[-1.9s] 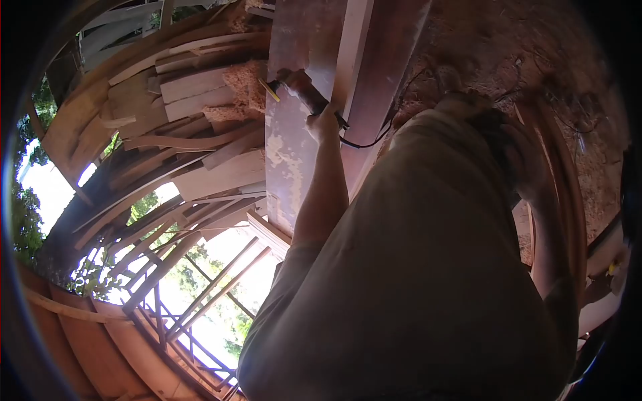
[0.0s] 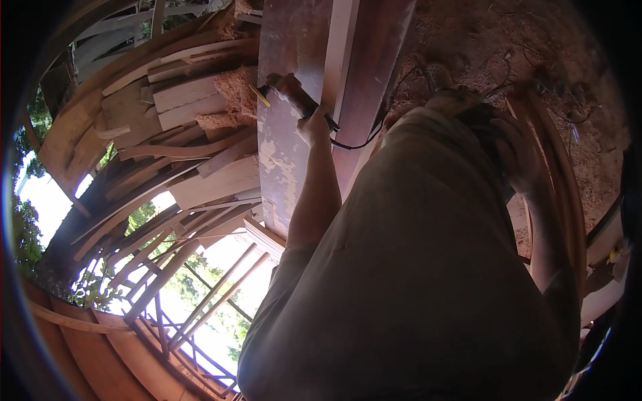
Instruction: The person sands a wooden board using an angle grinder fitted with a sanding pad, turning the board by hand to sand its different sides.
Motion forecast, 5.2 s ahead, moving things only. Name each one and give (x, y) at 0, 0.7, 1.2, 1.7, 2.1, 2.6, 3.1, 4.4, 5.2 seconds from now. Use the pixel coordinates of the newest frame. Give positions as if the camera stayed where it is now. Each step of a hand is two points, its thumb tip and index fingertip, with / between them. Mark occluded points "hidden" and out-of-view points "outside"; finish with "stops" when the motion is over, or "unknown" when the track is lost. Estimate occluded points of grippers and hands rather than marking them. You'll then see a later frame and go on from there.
angle grinder with yellow sanding pad: (296, 95) (296, 95) (296, 95) (296, 96) (297, 95) (297, 96) (297, 95) (295, 95) (371, 66)
long wooden board: (331, 90) (331, 90) (331, 90) (331, 90) (331, 90) (331, 90) (331, 90) (331, 90) (328, 132)
left hand: (323, 107)/(316, 115) (324, 107)/(315, 115) (324, 107)/(316, 115) (324, 107)/(316, 115) (324, 107)/(316, 115) (324, 107)/(316, 114) (324, 107)/(317, 114) (326, 110)/(319, 117) (309, 146)/(327, 143)
right hand: (501, 141)/(497, 120) (502, 141)/(497, 119) (500, 140)/(497, 119) (500, 141)/(497, 120) (501, 141)/(497, 120) (502, 142)/(497, 120) (501, 141)/(497, 120) (494, 115)/(491, 100) (367, 74)/(347, 46)

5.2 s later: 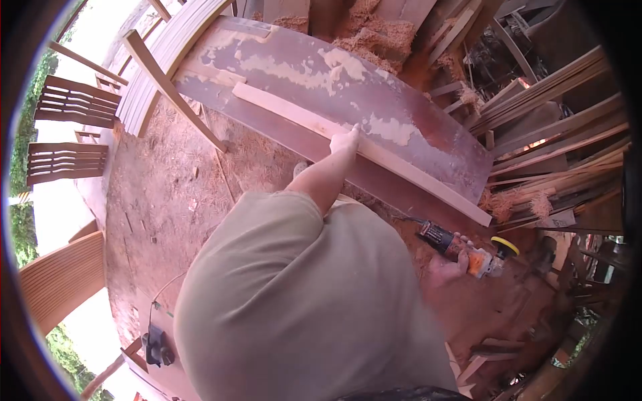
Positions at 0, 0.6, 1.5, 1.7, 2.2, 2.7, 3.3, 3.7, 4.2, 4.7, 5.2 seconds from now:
angle grinder with yellow sanding pad: (461, 253) (455, 238) (436, 199) (426, 208) (409, 208) (400, 199) (294, 150) (200, 108) (212, 110) (294, 155) (379, 202)
long wooden board: (363, 146) (347, 152) (327, 135) (327, 135) (366, 170) (362, 166) (301, 133) (282, 121) (282, 117) (309, 130) (342, 156)
left hand: (359, 128)/(351, 141) (375, 162)/(369, 172) (378, 196)/(376, 193) (341, 125)/(332, 121) (260, 129)/(257, 112) (223, 93)/(229, 99) (215, 93)/(225, 87) (198, 86)/(212, 76) (188, 82)/(207, 67) (186, 81)/(214, 71) (190, 75)/(200, 77)
right hand: (461, 252)/(471, 242) (459, 235)/(463, 226) (449, 194)/(444, 191) (438, 200)/(438, 199) (413, 199)/(415, 199) (396, 197)/(399, 192) (286, 148)/(297, 144) (185, 110)/(208, 104) (195, 110)/(219, 110) (278, 147)/(300, 152) (371, 193)/(385, 202)

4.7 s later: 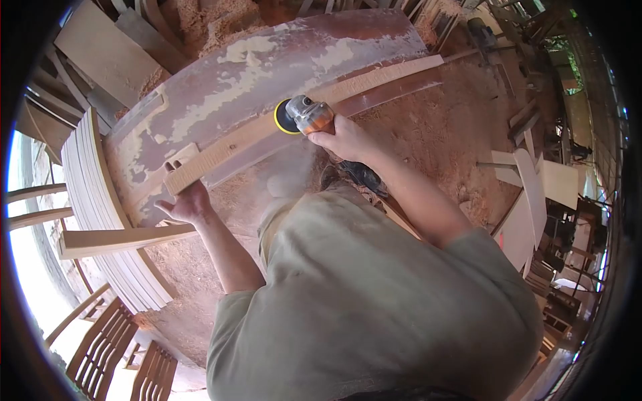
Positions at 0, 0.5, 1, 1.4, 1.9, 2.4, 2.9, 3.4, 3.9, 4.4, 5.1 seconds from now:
angle grinder with yellow sanding pad: (326, 130) (396, 100) (438, 85) (454, 75) (434, 88) (257, 169) (217, 215) (272, 174) (353, 129) (411, 101) (446, 82)
long wooden board: (293, 113) (317, 110) (318, 119) (316, 132) (307, 123) (294, 126) (279, 135) (284, 134) (298, 124) (318, 115) (307, 128)
left hand: (156, 204)/(166, 166) (154, 194)/(159, 188) (156, 208)/(158, 205) (160, 222)/(168, 211) (162, 212)/(166, 199) (175, 197)/(175, 183) (174, 207)/(171, 185) (172, 204)/(175, 191) (167, 215)/(173, 199) (157, 226)/(165, 200) (146, 244)/(152, 222)
right hand: (313, 136)/(323, 126) (389, 99)/(395, 98) (433, 81)/(436, 81) (449, 69)/(448, 71) (435, 81)/(428, 83) (252, 183)/(248, 163) (207, 232)/(208, 202) (262, 189)/(266, 168) (345, 136)/(348, 125) (406, 99)/(406, 97) (442, 76)/(441, 78)

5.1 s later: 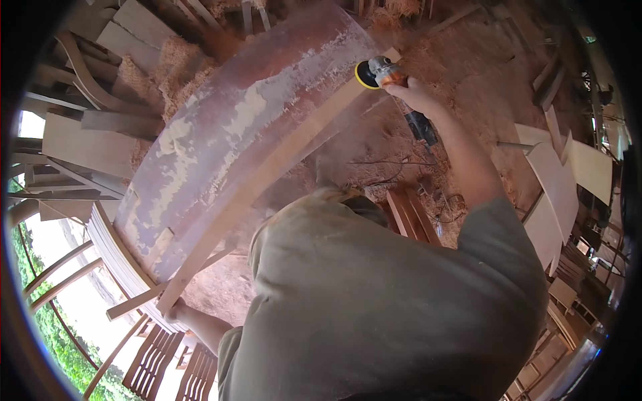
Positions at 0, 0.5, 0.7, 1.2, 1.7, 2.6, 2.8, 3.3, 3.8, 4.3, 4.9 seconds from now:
angle grinder with yellow sanding pad: (399, 92) (428, 68) (410, 84) (194, 251) (175, 302) (278, 206) (306, 181) (378, 120) (417, 81) (326, 126) (173, 294)
long wooden board: (266, 172) (268, 170) (255, 184) (204, 226) (192, 239) (230, 197) (246, 181) (261, 176) (256, 181) (222, 205) (193, 247)
left hand: (155, 307)/(154, 293) (157, 315)/(154, 299) (157, 307)/(153, 294) (155, 280)/(151, 272) (157, 280)/(152, 267) (146, 302)/(143, 281) (145, 302)/(147, 288) (146, 314)/(147, 302) (144, 316)/(145, 310) (159, 284)/(154, 275) (158, 275)/(150, 260)
right hand: (387, 89)/(394, 85) (420, 57)/(423, 60) (411, 73)/(407, 73) (194, 262)/(191, 245) (173, 311)/(174, 293) (261, 213)/(277, 190) (292, 186)/(306, 170) (364, 119)/(374, 113) (406, 74)/(411, 73) (321, 126)/(321, 121) (169, 302)/(168, 282)

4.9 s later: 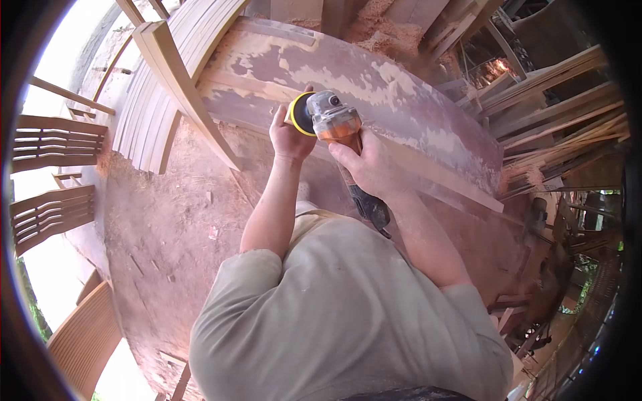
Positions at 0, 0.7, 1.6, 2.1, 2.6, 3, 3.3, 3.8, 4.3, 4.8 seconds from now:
angle grinder with yellow sanding pad: (344, 148) (366, 171) (456, 211) (484, 225) (500, 226) (494, 241) (479, 214) (327, 137) (294, 133) (369, 168)
long wooden board: (396, 154) (385, 154) (390, 169) (390, 166) (376, 166) (368, 164) (368, 143) (375, 143) (363, 142) (375, 143)
left hand: (282, 105)/(309, 89) (276, 111)/(293, 99) (247, 113)/(268, 108) (230, 103)/(256, 92) (223, 100)/(243, 92) (186, 111)/(198, 100) (215, 100)/(226, 96) (233, 107)/(246, 86) (234, 105)/(249, 85) (232, 103)/(243, 87)
right hand: (337, 147)/(345, 134) (355, 172)/(364, 160) (456, 206)/(456, 206) (486, 218)/(484, 218) (503, 220)/(498, 222) (498, 237)/(494, 235) (486, 211)/(476, 207) (318, 140)/(324, 120) (283, 138)/(298, 121) (362, 170)/(369, 159)

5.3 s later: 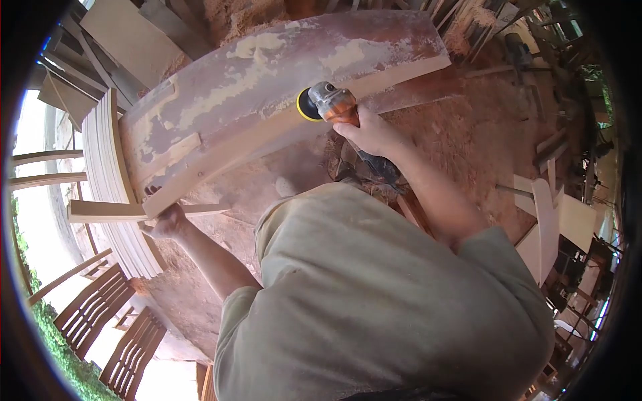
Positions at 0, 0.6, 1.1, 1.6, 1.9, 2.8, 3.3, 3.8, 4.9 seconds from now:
angle grinder with yellow sanding pad: (348, 124) (434, 95) (452, 80) (470, 83) (456, 85) (184, 198) (242, 169) (350, 126) (461, 86)
long wooden board: (286, 120) (298, 111) (295, 116) (308, 110) (295, 113) (246, 132) (254, 129) (286, 117) (303, 117)
left hand: (139, 226)/(142, 198) (117, 228)/(123, 204) (116, 224)/(120, 212) (121, 233)/(122, 216) (143, 205)/(142, 187) (149, 201)/(154, 159) (142, 207)/(146, 169) (142, 209)/(147, 173) (124, 223)/(129, 212)
right hand: (338, 127)/(346, 113) (429, 87)/(433, 86) (449, 74)/(451, 76) (469, 71)/(468, 75) (460, 77)/(447, 76) (172, 212)/(181, 184) (230, 183)/(238, 163) (334, 128)/(344, 117) (455, 77)/(456, 80)

